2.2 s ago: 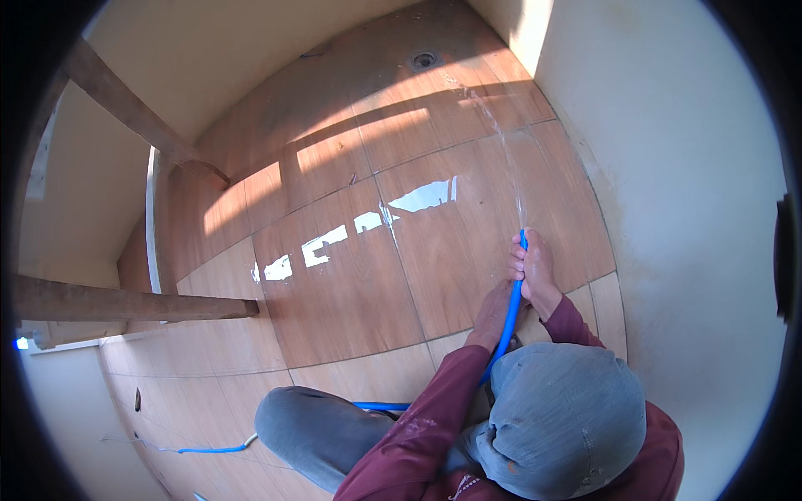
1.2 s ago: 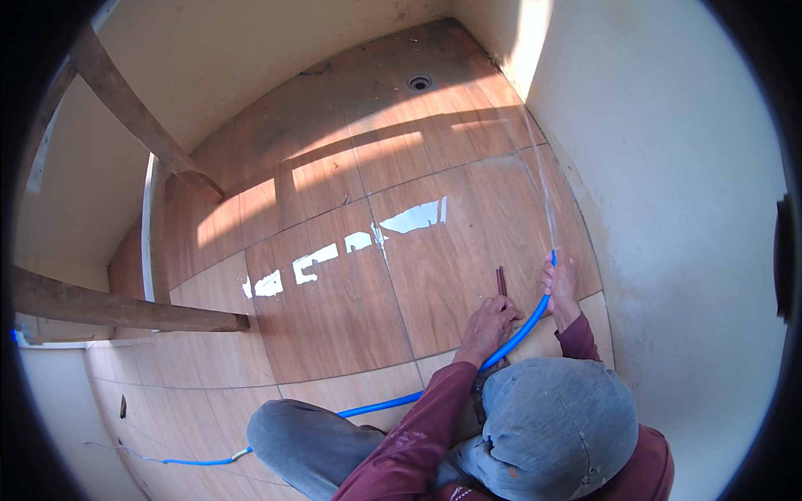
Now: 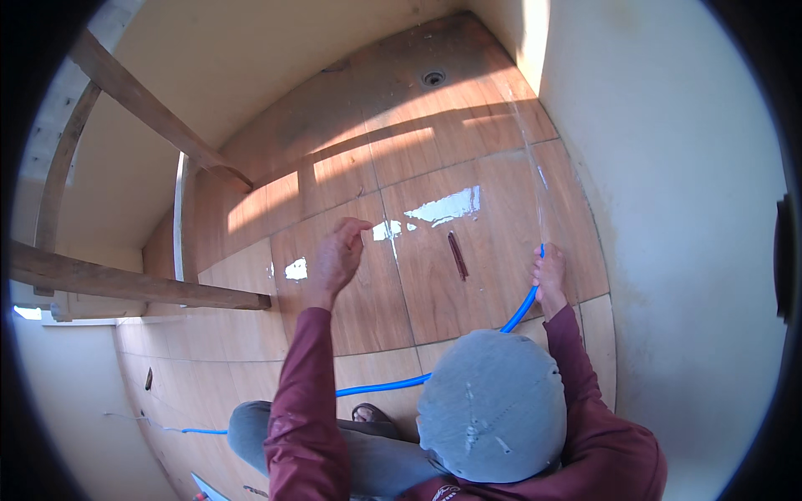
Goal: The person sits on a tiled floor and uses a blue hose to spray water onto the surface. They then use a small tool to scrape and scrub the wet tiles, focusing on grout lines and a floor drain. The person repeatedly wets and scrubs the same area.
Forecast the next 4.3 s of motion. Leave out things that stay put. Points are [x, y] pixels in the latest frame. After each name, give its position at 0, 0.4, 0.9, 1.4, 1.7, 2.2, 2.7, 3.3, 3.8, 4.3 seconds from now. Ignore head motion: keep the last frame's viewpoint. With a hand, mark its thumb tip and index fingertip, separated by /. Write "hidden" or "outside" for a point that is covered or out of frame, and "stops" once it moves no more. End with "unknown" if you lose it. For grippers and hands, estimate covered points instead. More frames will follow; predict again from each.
blue hose: [518, 317] [501, 305] [448, 265] [464, 291] [447, 302] [422, 325] [415, 319] [332, 239] [348, 219] hidden
left hand: [358, 240]/[367, 231] [207, 273]/[212, 266] [236, 224]/[243, 221] [277, 232]/[280, 233] [306, 296]/[308, 292] [298, 273]/[292, 266] [294, 231]/[284, 225] [281, 189]/[274, 184] [338, 101]/[332, 99] [279, 129]/[264, 133]
right hand: [547, 243]/[539, 251] [537, 227]/[529, 234] [509, 178]/[503, 182] [489, 202]/[489, 214] [448, 220]/[456, 229] [369, 239]/[373, 256] [363, 234]/[371, 243] [313, 201]/[315, 216] [347, 177]/[345, 193] [378, 172]/[375, 187]

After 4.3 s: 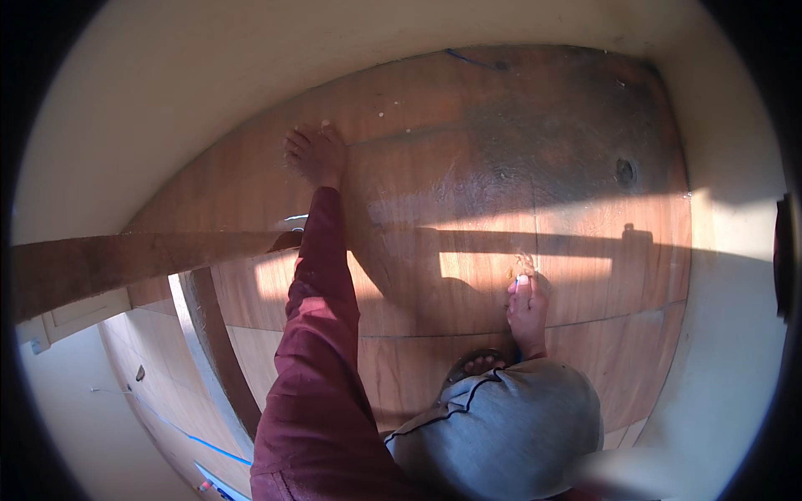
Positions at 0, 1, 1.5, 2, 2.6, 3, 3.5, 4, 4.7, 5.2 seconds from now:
blue hose: hidden hidden hidden [536, 395] [555, 359] [548, 379] [556, 364] [578, 308] [558, 368] [549, 380]
left hand: [334, 122]/[303, 122] [474, 80]/[441, 62] [602, 136]/[599, 110] [365, 151]/[341, 134] [612, 161]/[602, 132] [529, 263]/[502, 214] [617, 176]/[603, 140] [380, 105]/[345, 101] [587, 130]/[576, 102] [479, 155]/[443, 132]
right hand: [522, 279]/[510, 293] [507, 284]/[502, 289] [506, 281]/[499, 285] [554, 289]/[545, 297] [585, 296]/[572, 307] stops

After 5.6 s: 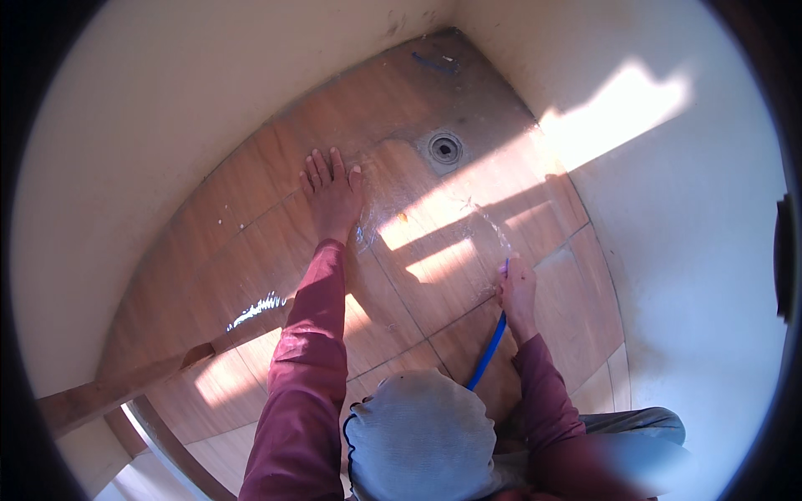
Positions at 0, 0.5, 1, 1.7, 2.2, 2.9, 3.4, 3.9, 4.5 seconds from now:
blue hose: [489, 352] [514, 335] [515, 334] [520, 344] [520, 349] [526, 356] [522, 358] [512, 372] [523, 357]
right hand: [512, 256]/[501, 273] [568, 206]/[554, 220] [563, 213]/[552, 226] [562, 225]/[554, 237] [562, 233]/[554, 245] [568, 247]/[561, 257] [558, 244]/[551, 258] [560, 253]/[554, 264] [567, 267]/[553, 275]

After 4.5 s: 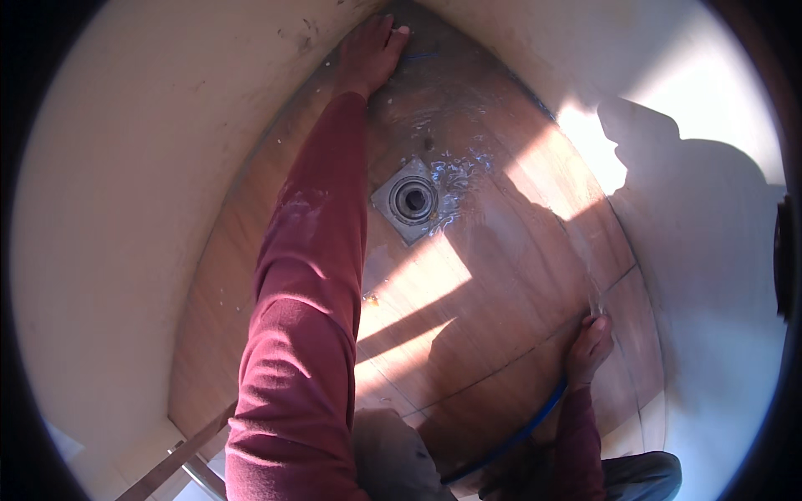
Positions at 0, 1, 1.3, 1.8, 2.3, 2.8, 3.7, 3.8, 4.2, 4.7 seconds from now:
blue hose: [526, 428] [524, 431] [524, 428] [520, 426] [519, 431] [524, 434] [542, 406] [547, 403] [541, 402] [538, 405]
left hand: [395, 32]/[380, 19] [418, 37]/[400, 16] [466, 79]/[460, 52] [383, 55]/[370, 39] [499, 170]/[513, 143] [413, 116]/[414, 86] [357, 189]/[340, 161] stops
right hand: [602, 317]/[587, 321] [594, 319]/[579, 324] [593, 317]/[578, 321] [588, 314]/[574, 319] [599, 309]/[582, 316] [610, 304]/[593, 309] [622, 280]/[608, 289] [621, 280]/[607, 286] [606, 279]/[595, 281] [597, 282]/[593, 281]

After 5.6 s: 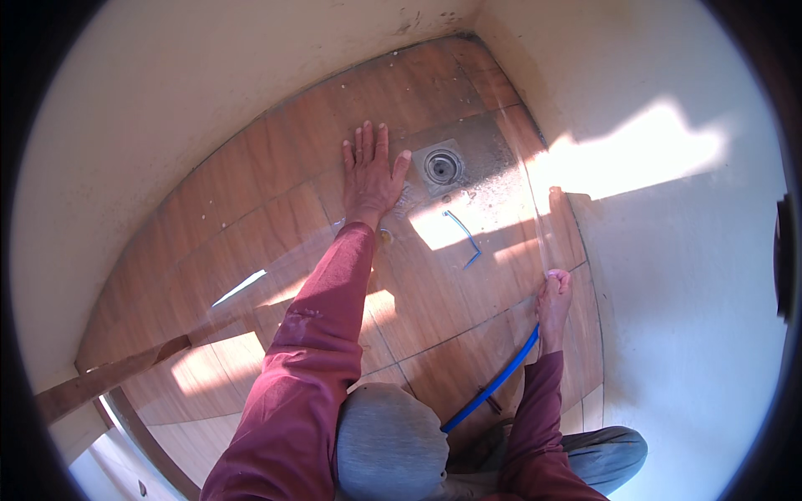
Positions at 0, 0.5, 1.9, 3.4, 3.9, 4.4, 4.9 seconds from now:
blue hose: [500, 378] [500, 381] [497, 382] [492, 394] stops
right hand: [551, 276]/[548, 276] [546, 276]/[543, 276] [556, 283]/[567, 279] [548, 293]/[558, 285] stops

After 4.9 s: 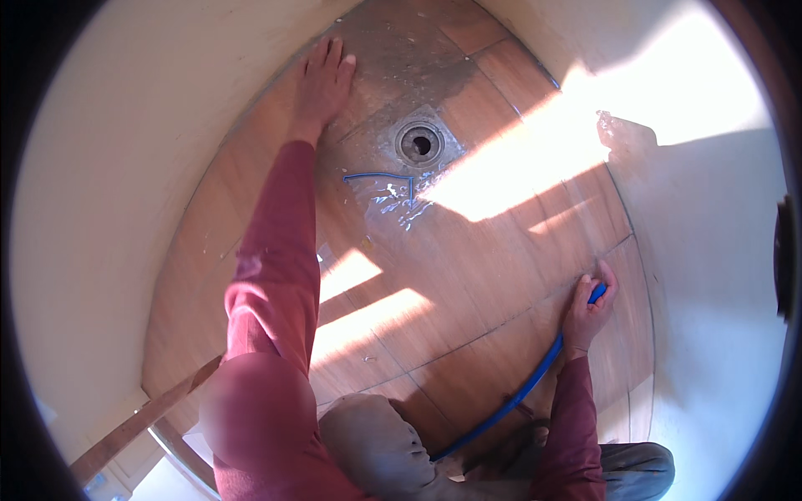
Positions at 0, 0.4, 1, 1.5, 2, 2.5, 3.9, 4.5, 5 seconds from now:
blue hose: [516, 398] [520, 400] [519, 399] [516, 401] [518, 396] [521, 395] [531, 386] [516, 381] [557, 357]
left hand: [359, 58]/[346, 37] [476, 64]/[484, 39] [405, 33]/[393, 14] [564, 173]/[578, 137] [541, 155]/[531, 117] [243, 284]/[224, 277] [336, 236]/[341, 202] [429, 281]/[436, 249] [514, 395]/[521, 389]
right hand: [590, 277]/[603, 264] [593, 284]/[607, 271] [601, 285]/[606, 270] [599, 281]/[603, 267] [597, 274]/[601, 259] [602, 276]/[607, 260] [605, 260]/[609, 245] [595, 256]/[603, 244] [599, 274]/[604, 258]

